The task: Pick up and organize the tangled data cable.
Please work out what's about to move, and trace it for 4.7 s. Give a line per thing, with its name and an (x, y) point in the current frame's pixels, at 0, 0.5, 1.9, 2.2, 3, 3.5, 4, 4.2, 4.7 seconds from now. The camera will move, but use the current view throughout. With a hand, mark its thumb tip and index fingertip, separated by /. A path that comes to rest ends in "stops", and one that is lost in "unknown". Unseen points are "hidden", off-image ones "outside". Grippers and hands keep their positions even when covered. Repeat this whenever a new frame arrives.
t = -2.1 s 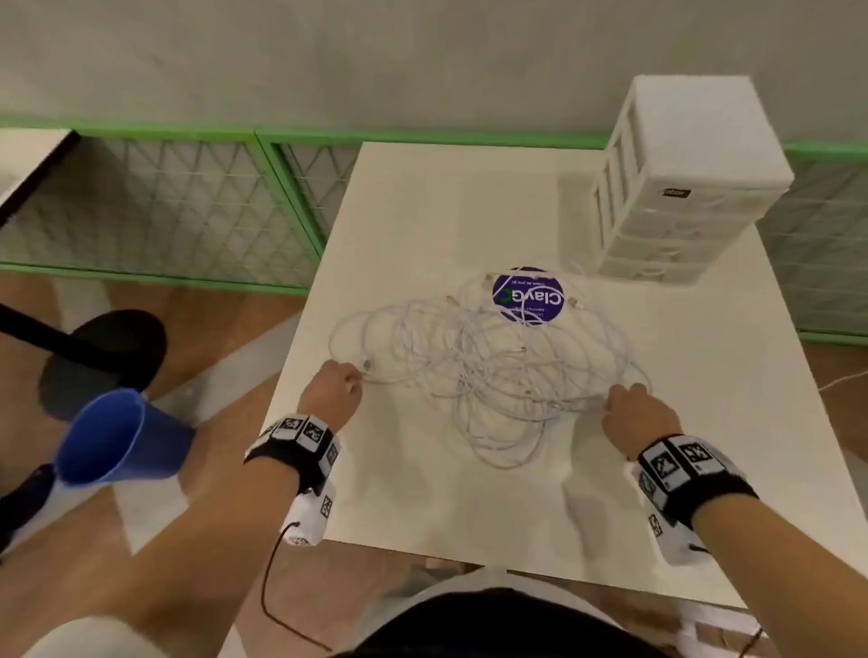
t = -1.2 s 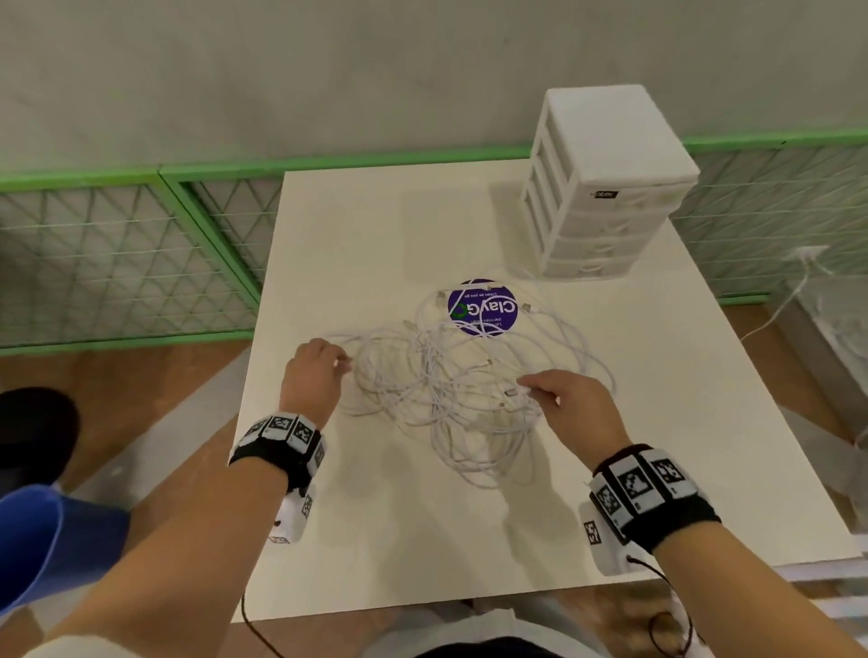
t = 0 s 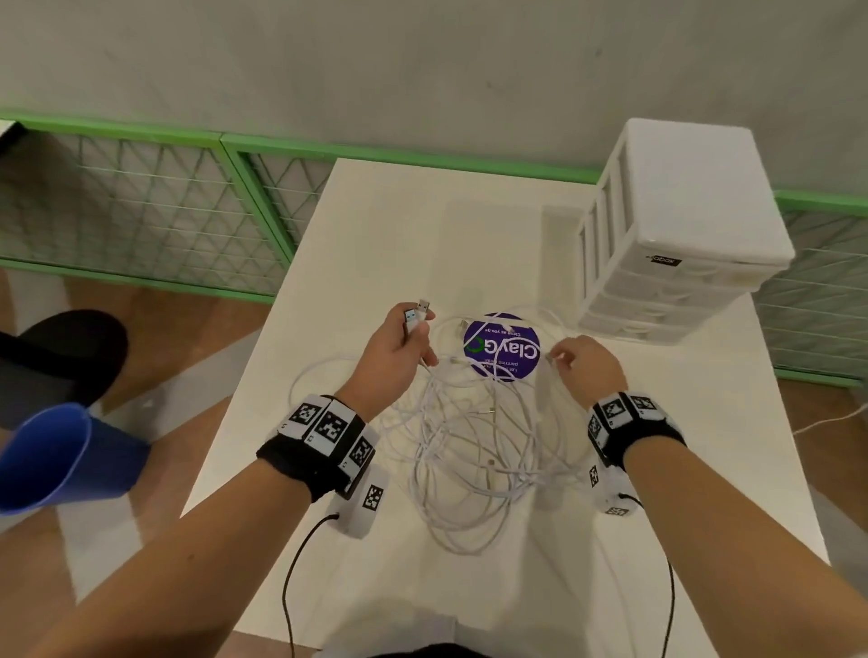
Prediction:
tangled white data cables: (468, 434) (465, 433) (443, 417) (446, 426) (450, 412) (452, 384) (444, 418) (456, 421) (489, 375)
left hand: (419, 320)/(429, 317) (436, 312)/(440, 319) (341, 270)/(345, 280) (374, 294)/(373, 309) (422, 263)/(416, 279) (438, 203)/(446, 210) (456, 220)/(461, 230) (439, 211)/(442, 221) (398, 178)/(406, 185)
right hand: (565, 355)/(558, 353) (536, 333)/(538, 326) (516, 387)/(513, 378) (485, 317)/(464, 312) (477, 270)/(475, 263) (449, 198)/(454, 165) (399, 347)/(410, 333) (441, 332)/(436, 328) (504, 311)/(518, 267)

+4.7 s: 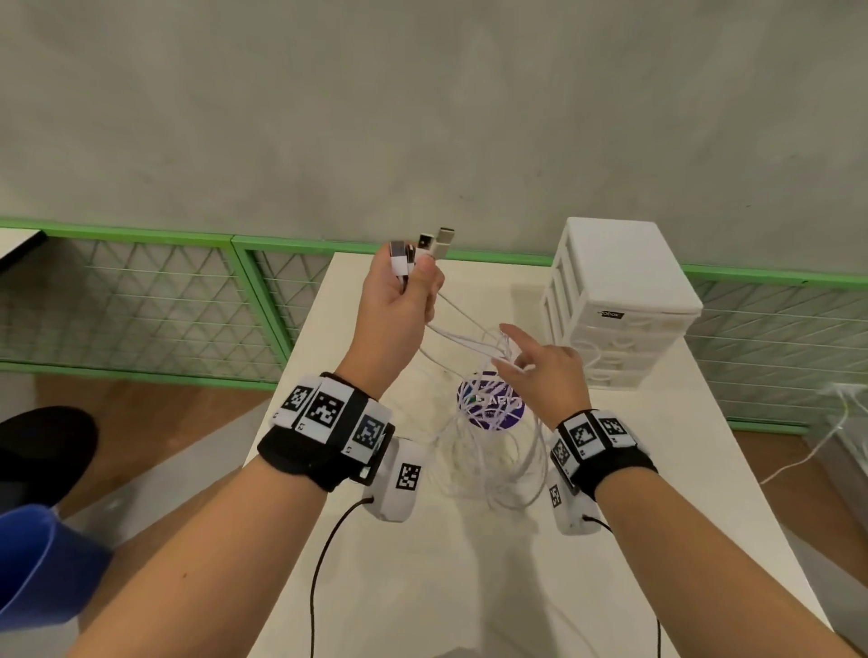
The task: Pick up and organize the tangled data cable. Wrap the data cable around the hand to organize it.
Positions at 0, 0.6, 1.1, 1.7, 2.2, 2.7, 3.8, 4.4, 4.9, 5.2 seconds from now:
tangled white data cables: (488, 407) (481, 419) (490, 426) (496, 446) (482, 454) (481, 474) (565, 417) (542, 397) (531, 389) (519, 380)
left hand: (422, 255)/(429, 258) (443, 264)/(449, 271) (465, 272)/(471, 275) (464, 286)/(469, 296) (439, 301)/(437, 302) (443, 336)/(422, 291) (527, 269)/(522, 319) (517, 246)/(514, 294) (486, 248)/(483, 292) (476, 248)/(476, 296)
right hand: (494, 357)/(501, 323) (484, 351)/(468, 337) (499, 390)/(490, 383) (458, 379)/(446, 347) (446, 362)/(446, 387) (454, 384)/(457, 411) (556, 293)/(559, 319) (512, 370)/(527, 318) (547, 356)/(546, 345) (530, 361)/(520, 347)

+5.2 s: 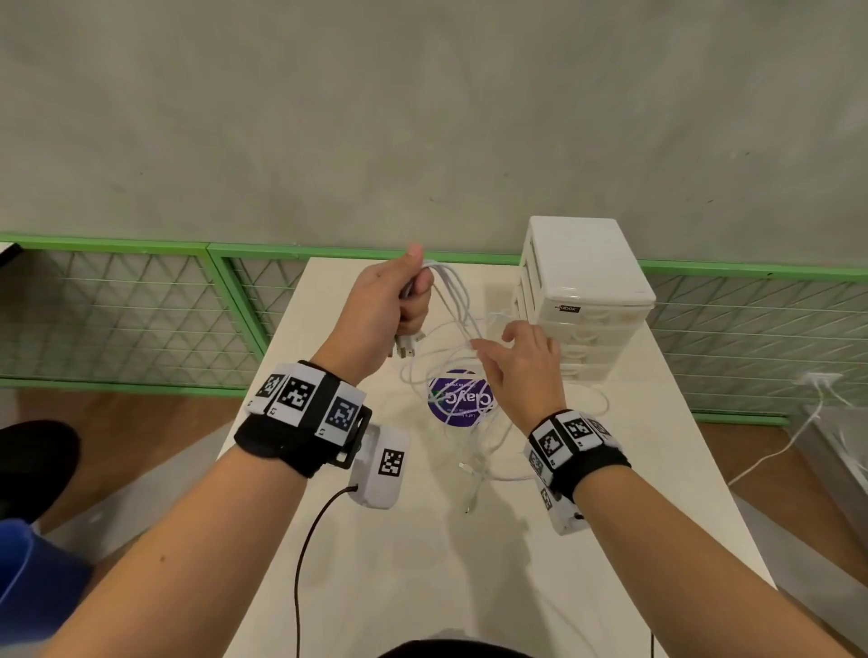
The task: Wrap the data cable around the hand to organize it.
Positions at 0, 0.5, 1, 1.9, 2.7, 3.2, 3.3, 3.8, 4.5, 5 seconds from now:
tangled white data cables: (468, 373) (453, 377) (456, 379) (447, 378) (456, 384) (456, 387) (456, 385) (458, 386) (460, 390) (447, 395)
left hand: (414, 245)/(413, 290) (407, 278)/(402, 317) (383, 268)/(383, 310) (365, 265)/(372, 307) (439, 317)/(412, 324) (439, 329)/(406, 331) (444, 321)/(409, 324) (396, 256)/(380, 297) (378, 250)/(361, 295) (442, 274)/(428, 316)
right hand: (486, 355)/(475, 342) (490, 338)/(474, 315) (488, 323)/(518, 348) (499, 355)/(499, 351) (486, 316)/(473, 320) (474, 332)/(491, 367) (442, 373)/(472, 400) (494, 437)/(494, 437) (514, 437)/(520, 428) (427, 355)/(466, 300)

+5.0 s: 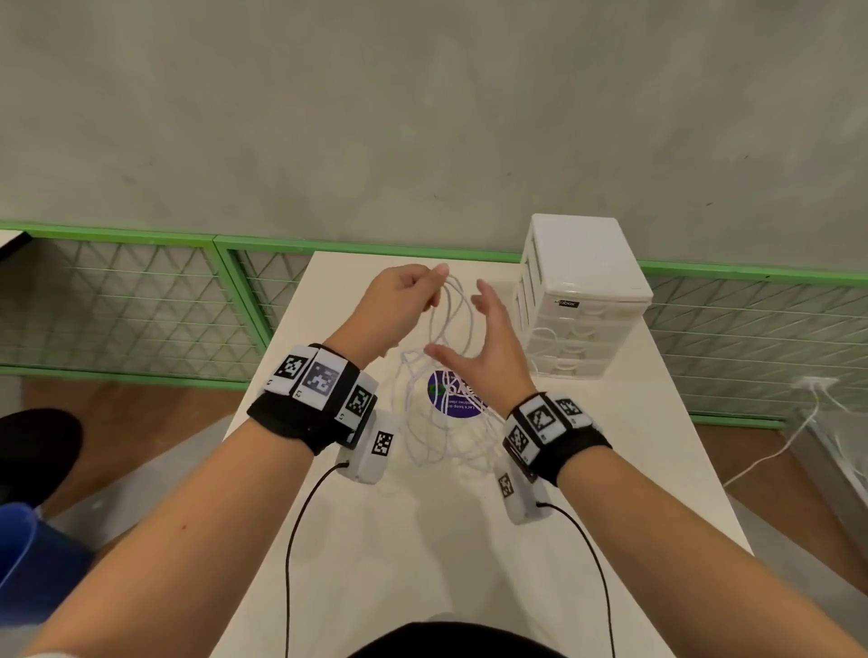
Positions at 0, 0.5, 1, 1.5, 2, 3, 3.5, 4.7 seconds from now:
tangled white data cables: (448, 380) (473, 379) (454, 390) (471, 375) (464, 375) (463, 402) (450, 375) (444, 364)
left hand: (445, 263)/(431, 304) (417, 249)/(410, 291) (413, 244)/(407, 287) (449, 300)/(435, 334) (472, 222)/(490, 275) (457, 349)/(415, 361) (429, 303)/(416, 330) (419, 275)/(393, 305)
right hand: (430, 342)/(468, 290) (458, 375)/(486, 338) (427, 409)/(442, 402) (460, 292)/(456, 283) (445, 340)/(437, 360) (439, 373)/(452, 334) (468, 332)/(464, 341) (506, 343)/(502, 340)

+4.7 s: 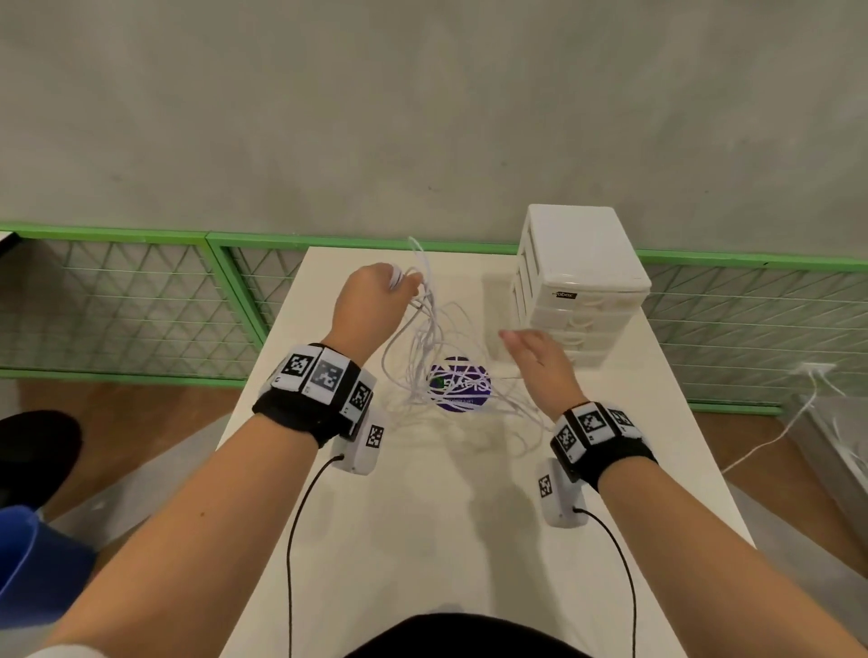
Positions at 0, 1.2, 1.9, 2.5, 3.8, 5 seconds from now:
tangled white data cables: (441, 360) (441, 361) (454, 385) (452, 388) (451, 355) (413, 340)
left hand: (414, 269)/(388, 301) (431, 283)/(405, 318) (431, 302)/(416, 333) (436, 337)/(439, 336) (469, 345)/(448, 350) (369, 298)/(355, 313)
right hand: (503, 336)/(499, 333) (436, 323)/(434, 314) (445, 322)/(440, 328) (450, 304)/(454, 318) (455, 320)/(442, 324) (480, 376)/(480, 373)

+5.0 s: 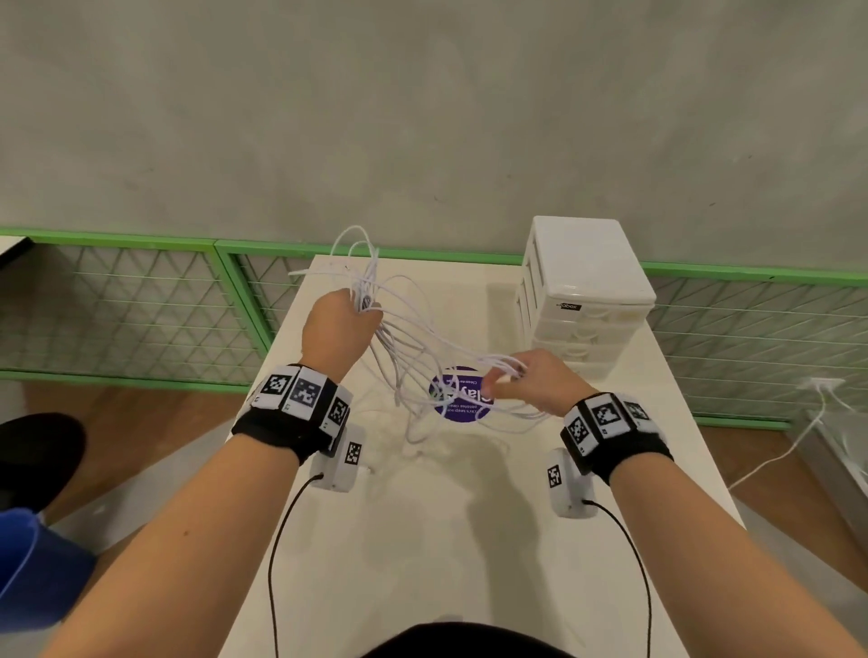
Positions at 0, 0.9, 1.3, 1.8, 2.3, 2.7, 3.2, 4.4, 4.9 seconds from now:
tangled white data cables: (418, 350) (446, 374) (446, 364) (455, 351) (460, 397) (456, 395) (454, 400) (429, 347) (425, 348)
left hand: (374, 307)/(360, 322) (442, 331)/(426, 353) (412, 346)/(393, 364) (375, 325)/(373, 331) (431, 326)/(426, 330) (437, 347)/(415, 354) (431, 322)/(392, 346) (399, 292)/(393, 313) (393, 302)/(384, 317)
right hand: (484, 387)/(483, 383) (440, 378)/(455, 312) (493, 350)/(481, 341) (541, 353)/(533, 330) (462, 335)/(462, 359) (483, 327)/(467, 327) (470, 380)/(477, 375) (485, 330)/(486, 333) (489, 348)/(483, 308)

